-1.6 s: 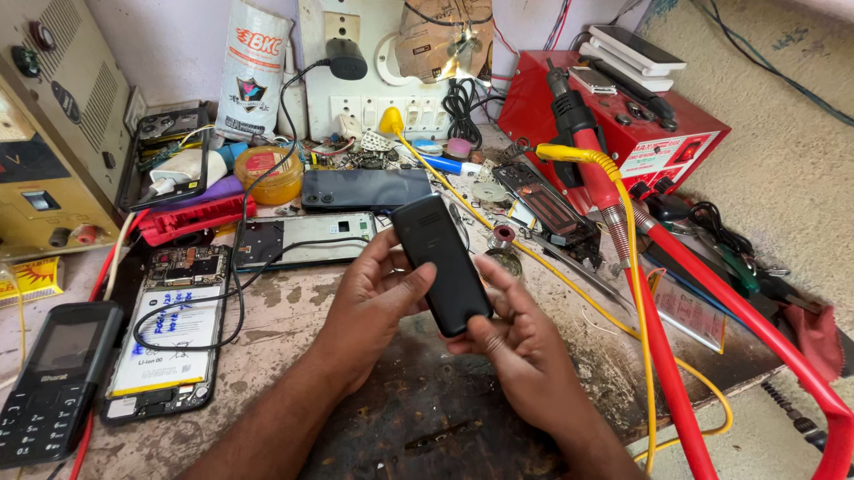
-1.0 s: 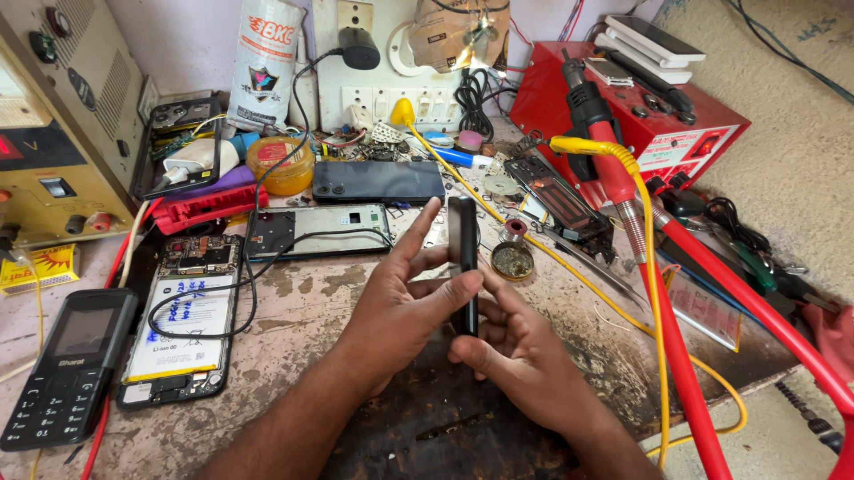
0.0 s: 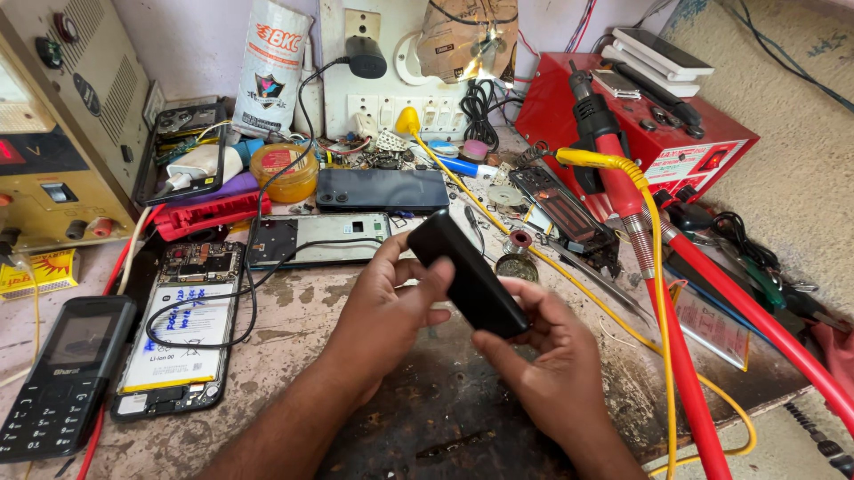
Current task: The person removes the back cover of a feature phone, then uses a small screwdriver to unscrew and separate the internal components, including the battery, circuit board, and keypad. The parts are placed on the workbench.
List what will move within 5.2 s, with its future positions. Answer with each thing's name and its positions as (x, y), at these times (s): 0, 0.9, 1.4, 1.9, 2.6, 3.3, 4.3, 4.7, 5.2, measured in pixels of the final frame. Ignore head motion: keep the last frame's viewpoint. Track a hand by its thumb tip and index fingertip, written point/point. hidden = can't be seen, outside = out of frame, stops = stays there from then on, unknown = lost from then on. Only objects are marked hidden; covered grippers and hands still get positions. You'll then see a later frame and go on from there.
black feature phone: (467, 275) (486, 287) (488, 289) (486, 285) (489, 287) (379, 220) (463, 290) (455, 260) (422, 258)
black phone back cover: (467, 275) hidden hidden hidden hidden (434, 320) (426, 349) stops
flat black phone battery: hidden hidden hidden hidden hidden (381, 222) hidden hidden (424, 264)
left hand: (445, 264)/(439, 239) (502, 347)/(473, 279) (511, 343)/(485, 280) (502, 338)/(482, 283) (512, 337)/(485, 277) (350, 208)/(402, 210) (415, 248)/(476, 311) (404, 209)/(438, 248) (421, 248)/(421, 221)
right hand: (477, 338)/(498, 283) (532, 275)/(525, 239) (531, 264)/(562, 222) (531, 270)/(525, 239) (542, 267)/(558, 210) (458, 356)/(485, 340) (471, 278)/(500, 205) (504, 241)/(500, 243) (449, 292)/(452, 290)

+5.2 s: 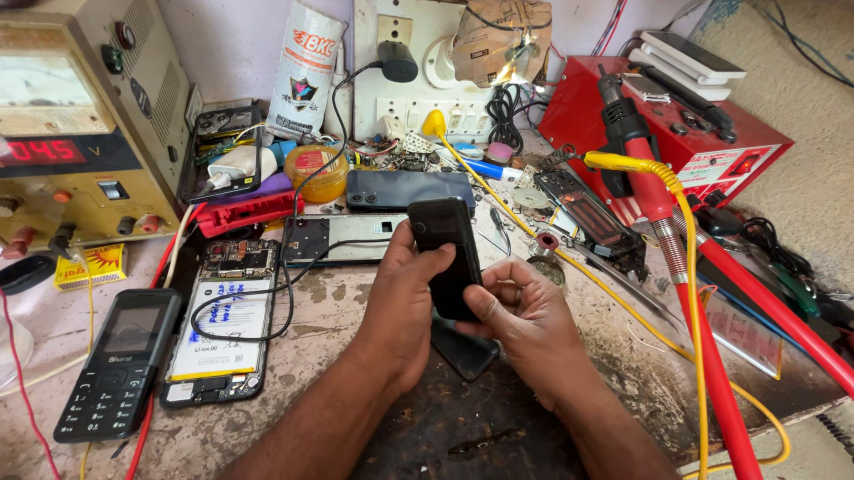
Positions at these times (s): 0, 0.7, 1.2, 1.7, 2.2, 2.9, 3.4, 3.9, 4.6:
black feature phone: (447, 259) (445, 272) (457, 266) (457, 272) (461, 264) (444, 262) (415, 235) (416, 228) (546, 285)
black phone back cover: (459, 345) (459, 345) (459, 345) (459, 345) (459, 345) (459, 345) (459, 345) (429, 323) (348, 317)
flat black phone battery: (448, 264) (445, 283) (457, 274) (457, 282) (462, 277) (489, 275) (448, 331) (460, 327) hidden
left hand: (446, 248)/(447, 222) (438, 266)/(439, 233) (454, 280)/(464, 242) (452, 266)/(459, 247) (448, 266)/(454, 215) (429, 223)/(435, 215) (395, 200)/(398, 189) (398, 197)/(400, 186) (510, 310)/(545, 279)
right hand: (472, 292)/(475, 291) (462, 294)/(440, 301) (484, 266)/(451, 285) (474, 277)/(450, 308) (487, 267)/(468, 252) (507, 262)/(496, 257) (448, 315)/(460, 302) (452, 357)/(465, 311) (514, 266)/(489, 260)

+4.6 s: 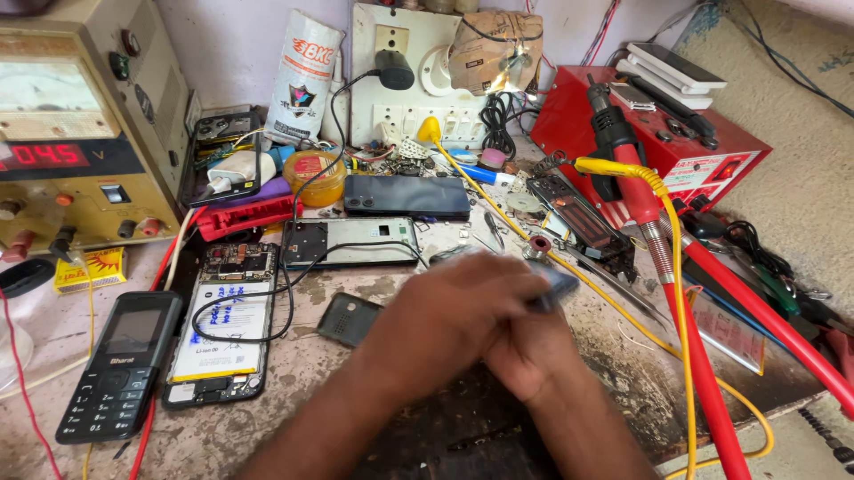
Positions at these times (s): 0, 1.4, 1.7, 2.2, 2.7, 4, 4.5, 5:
black feature phone: (540, 287) (483, 326) (479, 327) (474, 343) (471, 344) (471, 351) stops
black phone back cover: (355, 321) (355, 321) (355, 321) (311, 306) (326, 314) stops
small red screwdriver: hidden (519, 282) (557, 317) (536, 326) (570, 254) (555, 279) stops
left hand: (506, 310)/(540, 280) (470, 315)/(440, 270) (482, 394)/(447, 286) (429, 391)/(451, 294) (475, 392)/(464, 314) (481, 387)/(464, 316) (480, 387)/(469, 317) (477, 388)/(472, 317)
right hand: (508, 268)/(484, 263) (531, 296)/(530, 272) (519, 354)/(539, 292) (501, 381)/(522, 275) (566, 275)/(599, 218) (528, 300)/(578, 239) (542, 299)/(579, 238) (525, 312)/(570, 243)

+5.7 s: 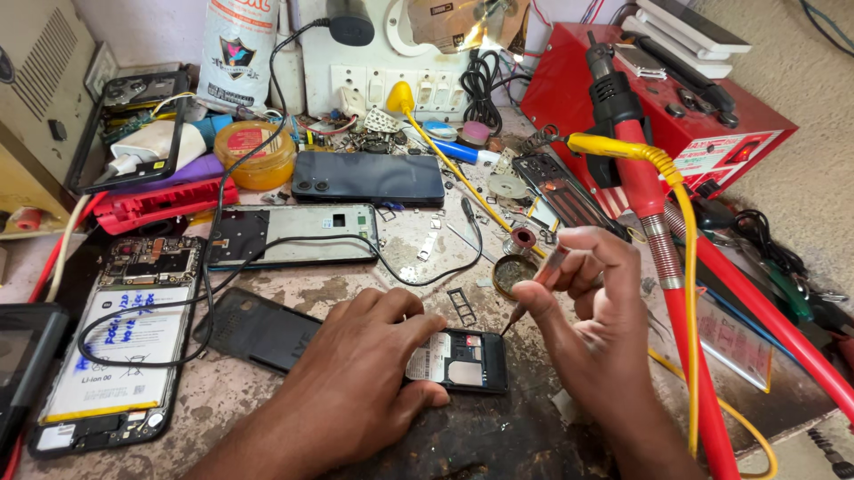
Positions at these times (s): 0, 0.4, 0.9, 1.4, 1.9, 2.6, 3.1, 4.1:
black feature phone: (442, 359) (442, 360) (442, 359) (442, 357) (432, 338) stops
small red screwdriver: (536, 284) (530, 282) (537, 285) (563, 275) (540, 301) (523, 307) (538, 310) (532, 303)
left hand: (446, 400)/(439, 322) (445, 400)/(439, 323) (446, 401)/(440, 324) (452, 397)/(442, 320) (430, 380)/(421, 301) (438, 377)/(428, 296) (440, 373)/(427, 296) (435, 370)/(477, 324)
right hand: (518, 285)/(566, 229) (525, 301)/(552, 236) (524, 310)/(571, 240) (552, 300)/(609, 236) (527, 335)/(575, 257) (500, 347)/(545, 274) (512, 328)/(576, 265) (511, 334)/(565, 266)

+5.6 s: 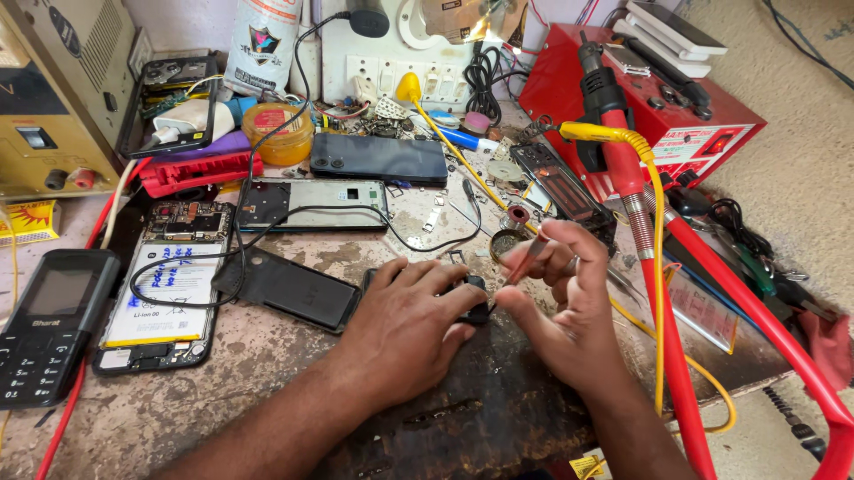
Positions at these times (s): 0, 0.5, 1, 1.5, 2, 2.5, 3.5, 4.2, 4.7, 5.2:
black feature phone: (427, 296) (427, 294) (426, 295) (436, 298) (447, 300) (441, 300) (447, 303) stops
small red screwdriver: (523, 264) (522, 266) (524, 267) (535, 260) (509, 270) (504, 281) (501, 282) (489, 279) stops
left hand: (468, 334)/(478, 298) (464, 327)/(490, 298) (461, 330)/(487, 307) (459, 334)/(468, 250) (442, 336)/(447, 248) (441, 339)/(447, 259) (463, 333)/(460, 320) (453, 336)/(453, 318) stops
right hand: (502, 300)/(553, 232) (497, 302)/(553, 229) (507, 302)/(551, 235) (524, 280)/(579, 219) (502, 289)/(545, 230) (477, 309)/(527, 246) (488, 308)/(530, 248) (490, 306)/(512, 248) (499, 288)/(526, 231) (487, 301)/(515, 229)

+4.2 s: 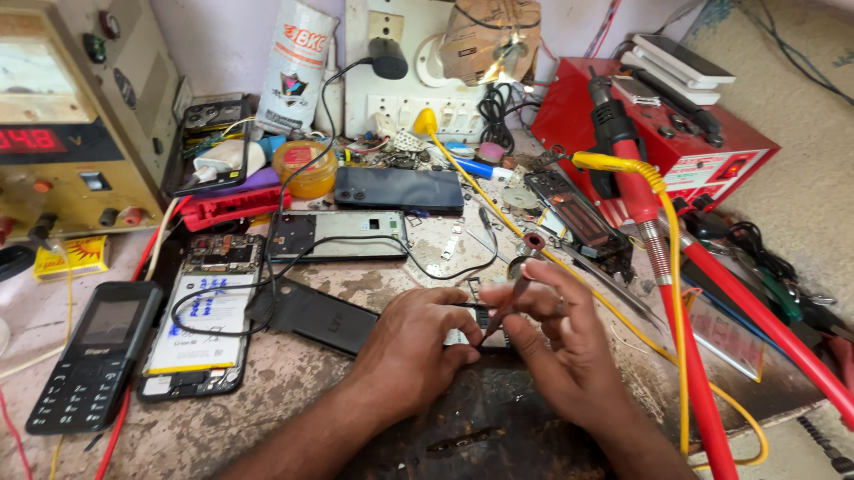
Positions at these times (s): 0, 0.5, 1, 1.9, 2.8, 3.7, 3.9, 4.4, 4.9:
black feature phone: (478, 328) (472, 326) (471, 329) (486, 334) (459, 318) (423, 266) (441, 269) (479, 340) (471, 347)
small red screwdriver: (507, 304) (515, 304) (509, 302) (550, 274) (613, 258) (561, 295) (544, 336) (566, 262) (538, 275)
left hand: (473, 360)/(472, 343) (467, 361)/(476, 343) (472, 364)/(472, 345) (473, 354)/(471, 346) (450, 285)/(436, 298) (409, 243)/(406, 239) (429, 255)/(424, 248) (461, 362)/(458, 348) (469, 385)/(464, 308)
right hand: (509, 331)/(530, 273) (517, 312)/(543, 256) (506, 326)/(532, 254) (530, 295)/(590, 231) (602, 263)/(689, 223) (536, 301)/(539, 279) (512, 347)/(530, 346) (555, 274)/(543, 248) (527, 290)/(577, 231)

